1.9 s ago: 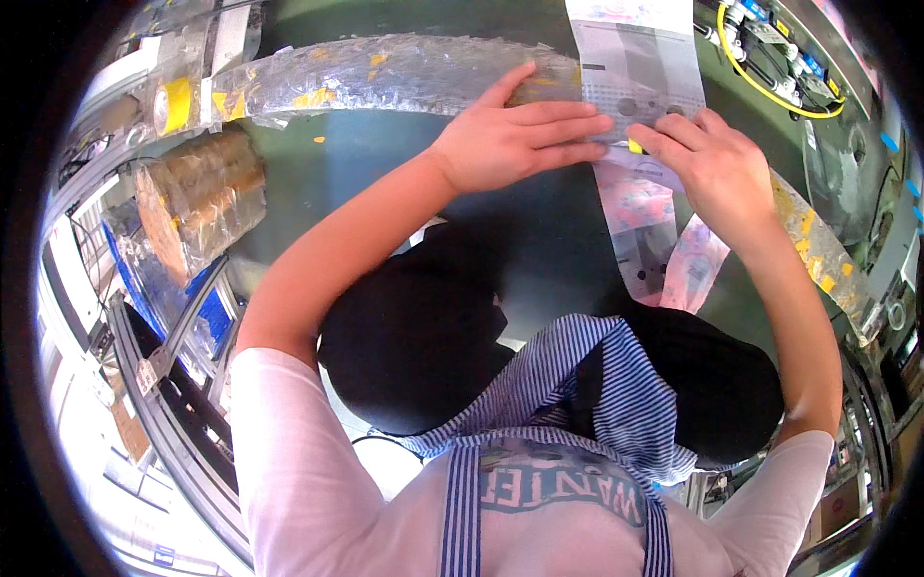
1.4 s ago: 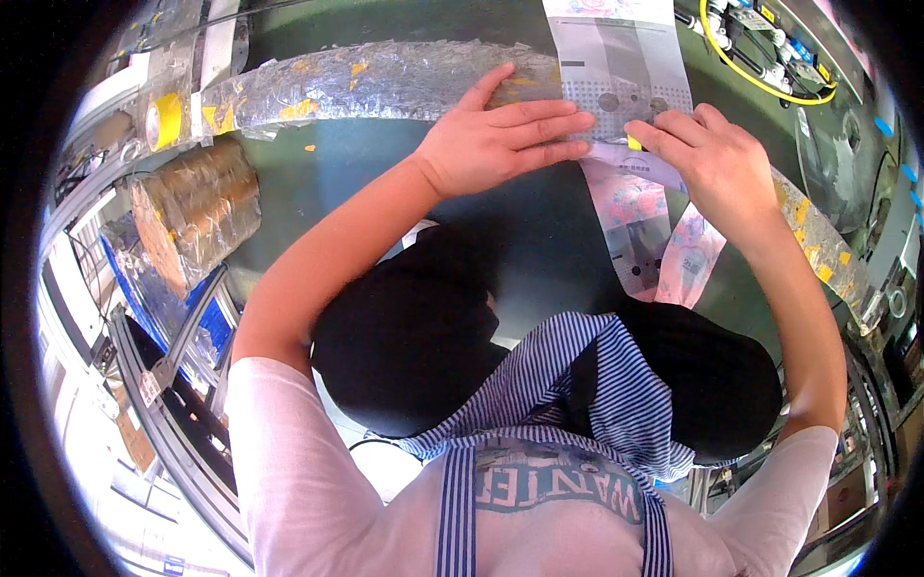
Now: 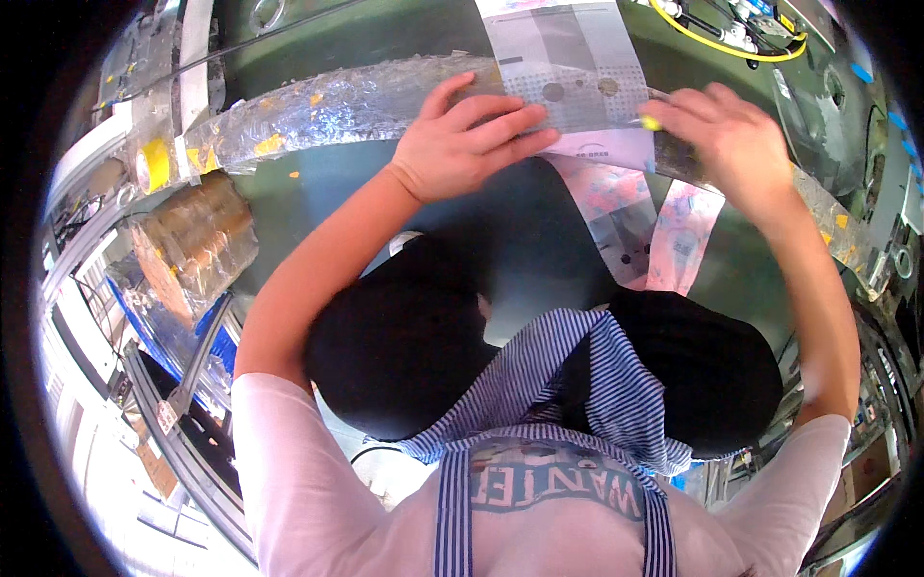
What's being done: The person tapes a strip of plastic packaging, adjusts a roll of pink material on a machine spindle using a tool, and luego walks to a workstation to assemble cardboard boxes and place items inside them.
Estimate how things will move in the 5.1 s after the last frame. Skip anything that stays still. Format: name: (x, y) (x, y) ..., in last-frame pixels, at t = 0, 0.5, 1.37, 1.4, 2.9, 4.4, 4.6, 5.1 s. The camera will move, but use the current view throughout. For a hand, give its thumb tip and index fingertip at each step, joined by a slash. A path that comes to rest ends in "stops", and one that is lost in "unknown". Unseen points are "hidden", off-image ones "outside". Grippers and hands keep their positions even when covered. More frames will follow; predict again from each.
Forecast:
yellow and black utility knife: (653, 124) (631, 181) (805, 225) (838, 247) (840, 236) stops
pink and white plastic packaging strip: (566, 65) (571, 40) outside outside hidden outside outside outside
piece of yellow tape: hidden hidden hidden hidden hidden (786, 246) (721, 195) (698, 166)
left hand: (504, 142)/(552, 134) (519, 136)/(573, 104) (503, 222)/(513, 186) (506, 234)/(514, 190) unknown
right hand: (695, 139)/(653, 110) (650, 177)/(641, 151) (775, 270)/(813, 224) (794, 269)/(838, 228) (790, 203)/(816, 179) (811, 245)/(811, 247) (748, 189)/(750, 192) (724, 164)/(732, 168)

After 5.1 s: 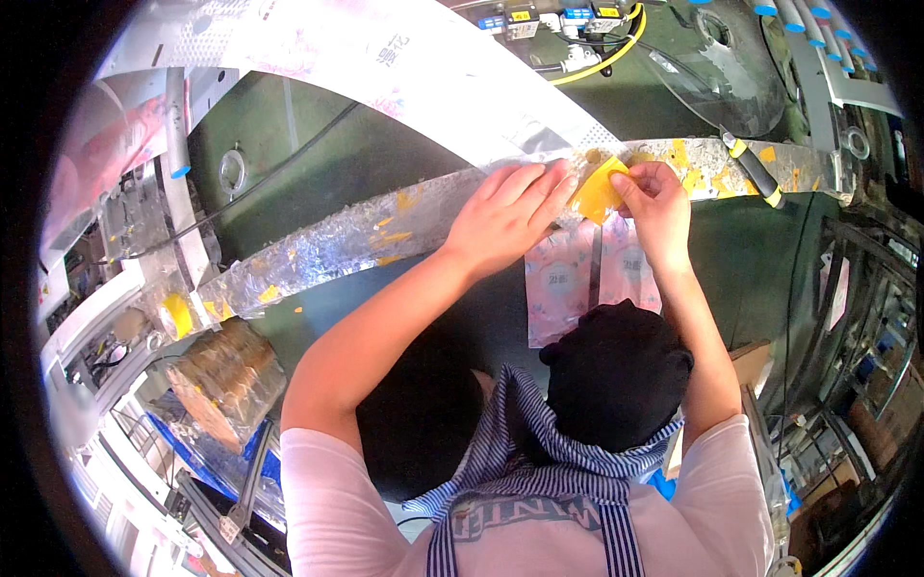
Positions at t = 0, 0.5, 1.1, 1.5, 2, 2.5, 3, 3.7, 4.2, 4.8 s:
pink and white plastic packaging strip: (440, 79) (442, 94) (433, 80) (434, 78) (429, 75) (432, 33) (426, 75) stops
roll of yellowish clear tape: (176, 314) (176, 314) (176, 314) (176, 314) (176, 314) (176, 314) (201, 261) (401, 153) (440, 153) (567, 252)
left hand: (540, 221)/(570, 183) (545, 218)/(579, 200) (542, 216)/(578, 199) (543, 215)/(576, 198) (544, 218)/(573, 192) (259, 271)/(242, 257) (220, 274)/(208, 272) (447, 239)/(418, 222) (477, 220)/(454, 193) (560, 326)/(539, 265)
right hand: (617, 178)/(629, 176) (611, 182)/(638, 174) (628, 151)/(672, 133) (624, 125)/(674, 108) (592, 126)/(618, 80) (561, 164)/(568, 109) (599, 156)/(593, 120) (504, 194)/(514, 155) (560, 191)/(558, 165) (635, 172)/(639, 161)

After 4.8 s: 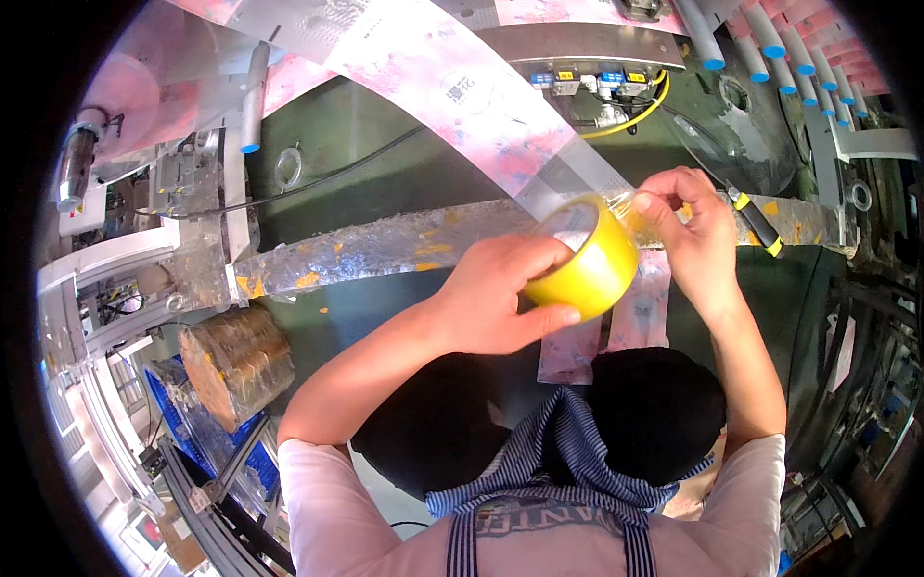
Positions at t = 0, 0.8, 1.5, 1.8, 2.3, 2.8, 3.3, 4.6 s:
yellow and black utility knife: (755, 221) (755, 221) (755, 221) (755, 221) (755, 221) (755, 221) (755, 221) (599, 253)
roll of yellowish clear tape: (583, 260) (558, 299) (536, 318) (550, 306) (551, 302) stops
left hand: (572, 320)/(560, 269) (563, 337)/(545, 313) (545, 317)/(527, 308) (556, 305)/(539, 298) (556, 300)/(540, 293) (558, 297)/(541, 291) (556, 297)/(540, 290) (557, 297)/(560, 264)
right hand: (642, 205)/(646, 197) (662, 217)/(668, 216) (656, 203)/(662, 203) (654, 191)/(667, 193) (649, 192)/(665, 192) (653, 187)/(688, 164) (689, 209)/(720, 179) (614, 283)/(611, 264)

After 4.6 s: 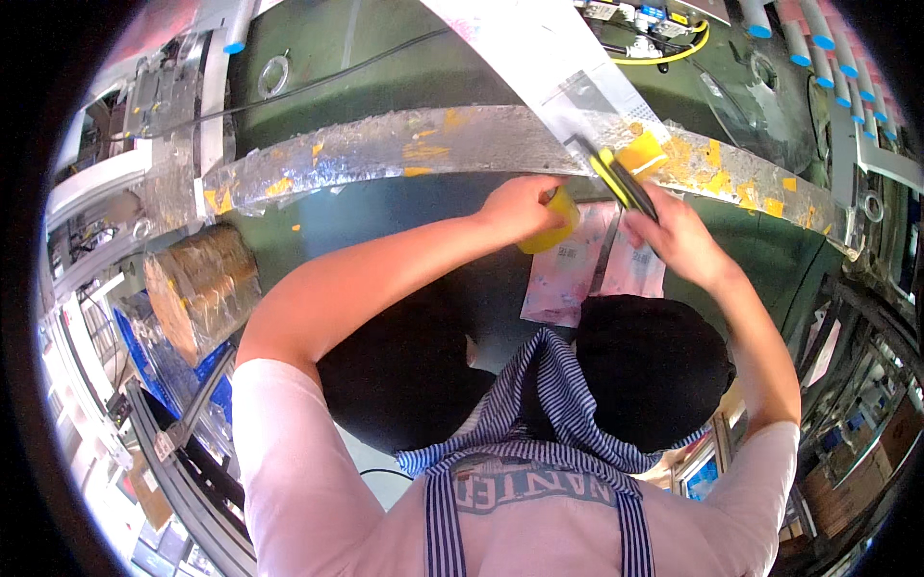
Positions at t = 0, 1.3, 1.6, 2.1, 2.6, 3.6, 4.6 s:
yellow and black utility knife: (621, 180) (753, 164) (749, 166) (739, 173) stops
roll of yellowish clear tape: (552, 221) (520, 239) (505, 252) (467, 201) (177, 175) (147, 215) (147, 215)
left hand: (562, 225)/(568, 191) (542, 205)/(537, 201) (519, 251)/(527, 226) (479, 169)/(484, 147) (186, 173)/(161, 176) unknown
right hand: (630, 218)/(628, 198) (754, 189)/(776, 176) (670, 165)/(675, 127) (502, 164)/(518, 125) (524, 215)/(515, 183) unknown

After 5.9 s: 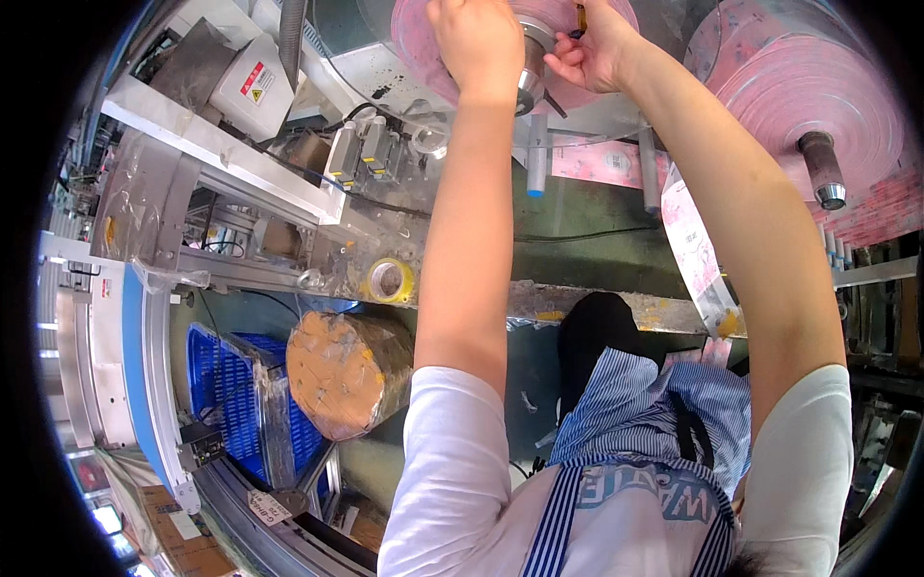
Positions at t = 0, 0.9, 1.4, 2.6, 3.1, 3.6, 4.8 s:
clear guard disc with metal clamp hub: (531, 50) (534, 49) (505, 64) (521, 66) (525, 68) (518, 75) (510, 89)
left hand: outside outside (352, 104)/(345, 126) (375, 111)/(399, 120) (371, 115)/(399, 126) (378, 119)/(390, 123) (367, 140)/(388, 132)
right hand: (569, 5)/(560, 27) (583, 96)/(582, 105) outside (592, 64)/(603, 74) (555, 116)/(544, 126) (693, 33)/(717, 33) (699, 17)/(704, 39)

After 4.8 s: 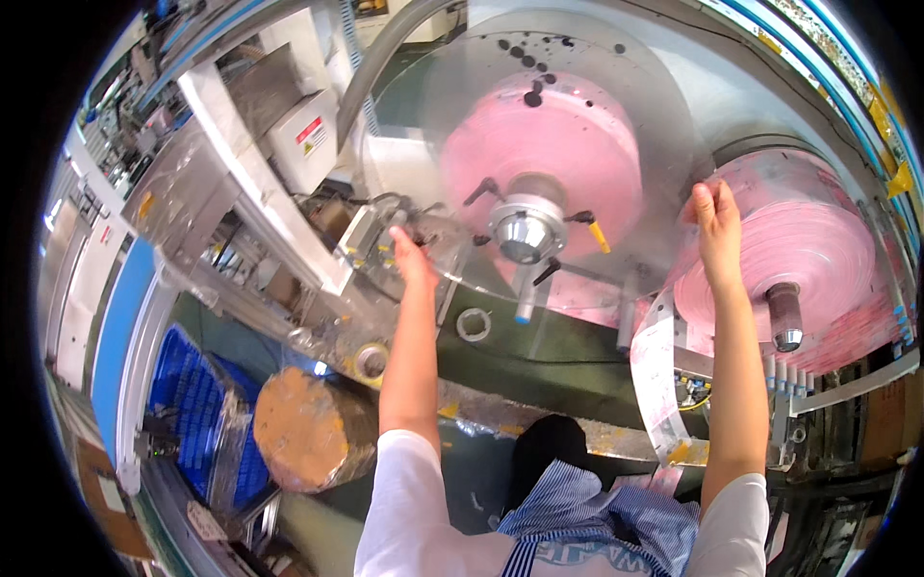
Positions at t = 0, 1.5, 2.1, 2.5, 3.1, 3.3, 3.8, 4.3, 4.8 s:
clear guard disc with metal clamp hub: (527, 224) (533, 219) (539, 221) (536, 223) (533, 217) (528, 221) (492, 210) (519, 226) (532, 230)
left hand: (392, 228)/(410, 225) (403, 228)/(421, 228) (402, 227)/(419, 223) (390, 229)/(411, 224) (473, 177)/(462, 199) (472, 168)/(450, 193) (418, 250)/(428, 260) (357, 172)/(358, 169) (362, 165)/(380, 179)
right hand: (698, 185)/(698, 202) (612, 234)/(617, 224) (701, 195)/(699, 216) (709, 199)/(704, 219) (689, 190)/(690, 215) (672, 191)/(677, 213) (685, 206)/(698, 209) (562, 262)/(538, 276) (544, 278)/(542, 286)

